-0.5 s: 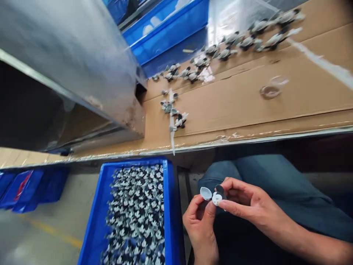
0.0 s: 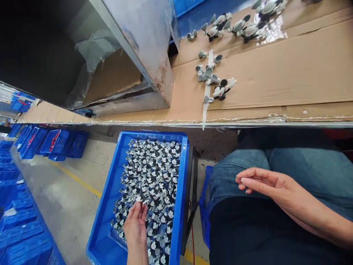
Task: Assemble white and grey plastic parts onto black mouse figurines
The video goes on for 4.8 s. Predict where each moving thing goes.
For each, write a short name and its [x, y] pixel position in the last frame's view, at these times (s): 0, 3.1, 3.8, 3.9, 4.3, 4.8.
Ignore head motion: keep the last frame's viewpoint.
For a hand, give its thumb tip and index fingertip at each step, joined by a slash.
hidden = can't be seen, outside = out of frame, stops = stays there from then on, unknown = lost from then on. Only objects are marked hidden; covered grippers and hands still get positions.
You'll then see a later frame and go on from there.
black, white and grey mouse figurine: [221, 90] [225, 87] outside outside outside [309, 156]
left hand: [141, 204]/[139, 202] [228, 90]/[222, 85] unknown
right hand: [244, 176]/[235, 181] [290, 150]/[277, 155] unknown

